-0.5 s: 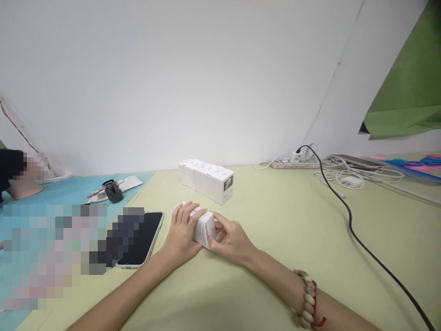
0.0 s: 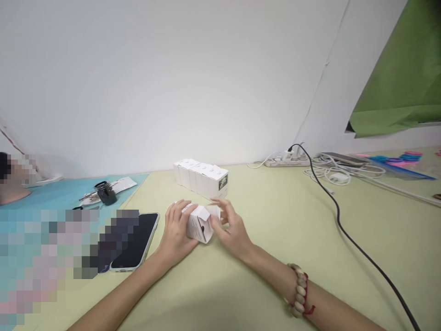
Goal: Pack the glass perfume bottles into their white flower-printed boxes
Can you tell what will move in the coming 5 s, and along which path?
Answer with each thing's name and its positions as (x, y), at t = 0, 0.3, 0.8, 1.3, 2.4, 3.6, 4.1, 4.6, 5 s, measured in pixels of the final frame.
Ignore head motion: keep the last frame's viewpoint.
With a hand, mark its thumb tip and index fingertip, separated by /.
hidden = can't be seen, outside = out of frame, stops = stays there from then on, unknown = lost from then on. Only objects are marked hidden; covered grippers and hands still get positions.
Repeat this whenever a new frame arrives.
white flower-printed perfume box: (198, 223) (193, 215) (197, 221) (195, 221) (198, 229) (187, 214) (186, 212) (183, 215) (183, 215)
round glass perfume bottle: hidden hidden hidden hidden hidden (206, 212) (219, 219) (212, 229) (213, 229)
shiny perfume bottle cap: hidden hidden hidden hidden hidden (220, 205) (221, 203) (213, 213) (215, 213)
left hand: (196, 231)/(196, 207) (194, 227)/(188, 200) (196, 230)/(195, 207) (195, 230)/(194, 206) (200, 238)/(203, 213) (186, 225)/(191, 200) (192, 223)/(195, 206) (206, 236)/(210, 219) (207, 236)/(212, 219)
right hand: (214, 218)/(210, 205) (208, 225)/(201, 219) (212, 225)/(206, 227) (207, 231)/(207, 226) (209, 224)/(209, 222) (220, 212)/(217, 205) (218, 210)/(217, 205) (210, 216)/(210, 210) (213, 217)/(212, 210)

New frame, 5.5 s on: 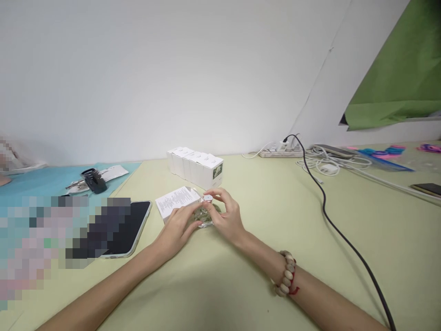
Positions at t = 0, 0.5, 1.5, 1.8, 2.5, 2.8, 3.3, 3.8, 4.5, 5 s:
round glass perfume bottle: (204, 214) (204, 214) (196, 232) (198, 233) (201, 227) (200, 225) (202, 235) (206, 227) stops
shiny perfume bottle cap: (207, 200) (208, 199) (207, 215) (209, 218) (203, 210) (204, 210) hidden hidden hidden hidden
left hand: (199, 222)/(204, 204) (198, 220)/(204, 203) (208, 235)/(208, 227) (210, 240)/(211, 233) (207, 234)/(209, 222) (207, 232)/(208, 223) (213, 240)/(216, 233) (211, 231)/(212, 217) (207, 230)/(205, 214) (207, 229)/(205, 214)
right hand: (207, 202)/(205, 196) (207, 201)/(202, 199) (194, 213)/(202, 225) (196, 222)/(204, 230) (201, 221)/(196, 211) (193, 217)/(194, 211) (196, 211)/(188, 211) (208, 197)/(205, 197) (265, 177)/(263, 168) (252, 182)/(260, 170)

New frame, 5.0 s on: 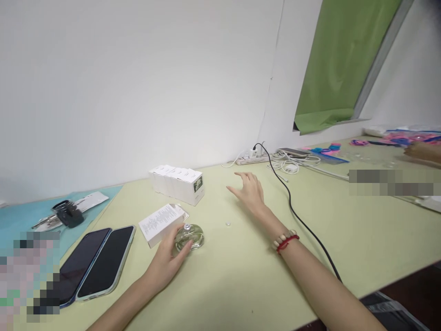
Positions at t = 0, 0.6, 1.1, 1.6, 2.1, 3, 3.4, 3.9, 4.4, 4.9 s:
white flower-printed perfume box: (161, 222) (161, 222) (161, 222) (161, 222) (166, 219) (176, 221) (181, 225) (182, 225) (175, 219) (177, 221)
round glass perfume bottle: (189, 238) (184, 230) (188, 227) (223, 181) (255, 184) (247, 185) stops
white cardboard box liner: hidden hidden hidden hidden hidden (189, 201) (193, 216) (195, 218) (195, 206) (201, 201)
left hand: (190, 242)/(188, 229) (183, 237)/(178, 220) (181, 237)/(179, 229) (178, 236)/(178, 227) (170, 229)/(164, 211) (176, 237)/(167, 209) (182, 239)/(175, 214) (185, 241)/(178, 218) (177, 231)/(175, 212) (180, 235)/(175, 214)
right hand: (229, 189)/(235, 178) (233, 203)/(230, 204) (188, 241)/(185, 219) (224, 187)/(228, 177) (256, 185)/(260, 178) (195, 215)/(192, 214) (201, 212)/(196, 211) (200, 215)/(201, 215) (203, 204)/(202, 207) (214, 192)/(212, 198)

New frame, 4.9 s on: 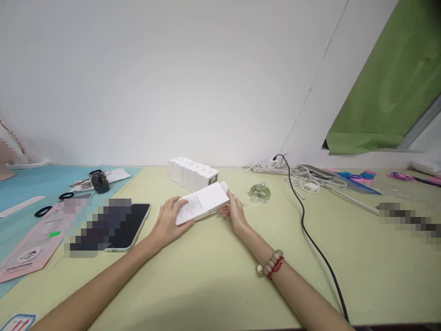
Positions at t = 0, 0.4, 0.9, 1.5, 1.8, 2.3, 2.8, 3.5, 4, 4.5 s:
white flower-printed perfume box: (190, 209) (191, 208) (190, 206) (192, 215) (193, 215) (194, 218) (195, 217) (195, 213) (189, 217) (185, 205)
white cardboard box liner: (213, 197) (214, 197) (231, 186) (283, 175) (302, 176) (294, 192) (288, 189) (284, 199) (288, 200) (288, 199)
left hand: (190, 221)/(189, 203) (191, 222)/(190, 204) (188, 219)/(185, 202) (191, 225)/(190, 208) (192, 226)/(190, 209) (192, 228)/(192, 211) (193, 228)/(192, 210) (192, 228)/(185, 199) (191, 223)/(188, 208) (183, 210)/(196, 211)
right hand: (228, 191)/(224, 197) (220, 195)/(218, 200) (243, 186)/(240, 191) (292, 183)/(307, 181) (305, 185)/(324, 183) (283, 189)/(296, 180) (281, 201)/(294, 184) (276, 199)/(272, 186) (278, 205)/(272, 193) (235, 193)/(232, 186)

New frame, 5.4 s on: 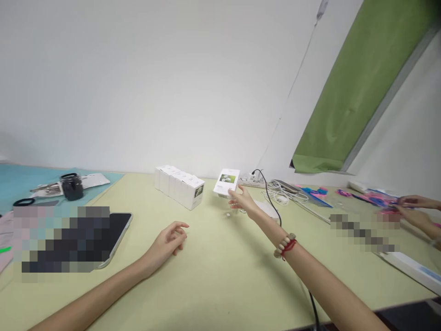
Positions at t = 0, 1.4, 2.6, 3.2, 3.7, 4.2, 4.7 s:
white flower-printed perfume box: (227, 183) (236, 190) stops
white flower-printed perfume box: (194, 194) (194, 194) (189, 217) (195, 218) (191, 225) (187, 229) (188, 227)
left hand: (186, 233)/(188, 229) (187, 235)/(189, 238) (193, 233)/(197, 208) (195, 232)/(196, 217) (189, 239)/(191, 224) (187, 245)/(189, 225) (190, 242)/(191, 224)

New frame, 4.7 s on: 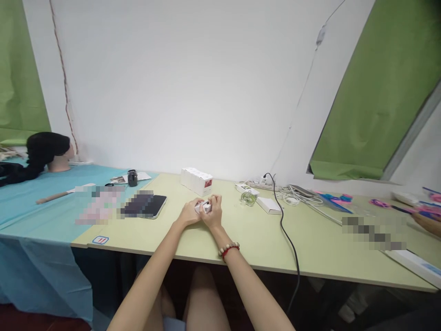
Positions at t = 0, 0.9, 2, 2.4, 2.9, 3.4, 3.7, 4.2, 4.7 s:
white flower-printed perfume box: (203, 207) (198, 201) (197, 200) (198, 206) (199, 207) (198, 205) (186, 200) (177, 203) (177, 203)
round glass perfume bottle: hidden hidden hidden hidden hidden (211, 203) (215, 205) (199, 209) (201, 209)
left hand: (204, 213)/(205, 203) (200, 209)/(197, 196) (198, 210)/(192, 191) (197, 216)/(198, 200) (197, 217)/(200, 203) (194, 213)/(196, 202) (185, 208)/(184, 193) (205, 212)/(200, 207) (204, 210)/(200, 209)
right hand: (202, 206)/(208, 204) (210, 200)/(204, 196) (209, 198)/(205, 198) (202, 209)/(198, 206) (204, 212)/(202, 209) (218, 198)/(214, 198) (224, 199)/(221, 198) (202, 203)/(202, 203) (206, 199)/(203, 200)

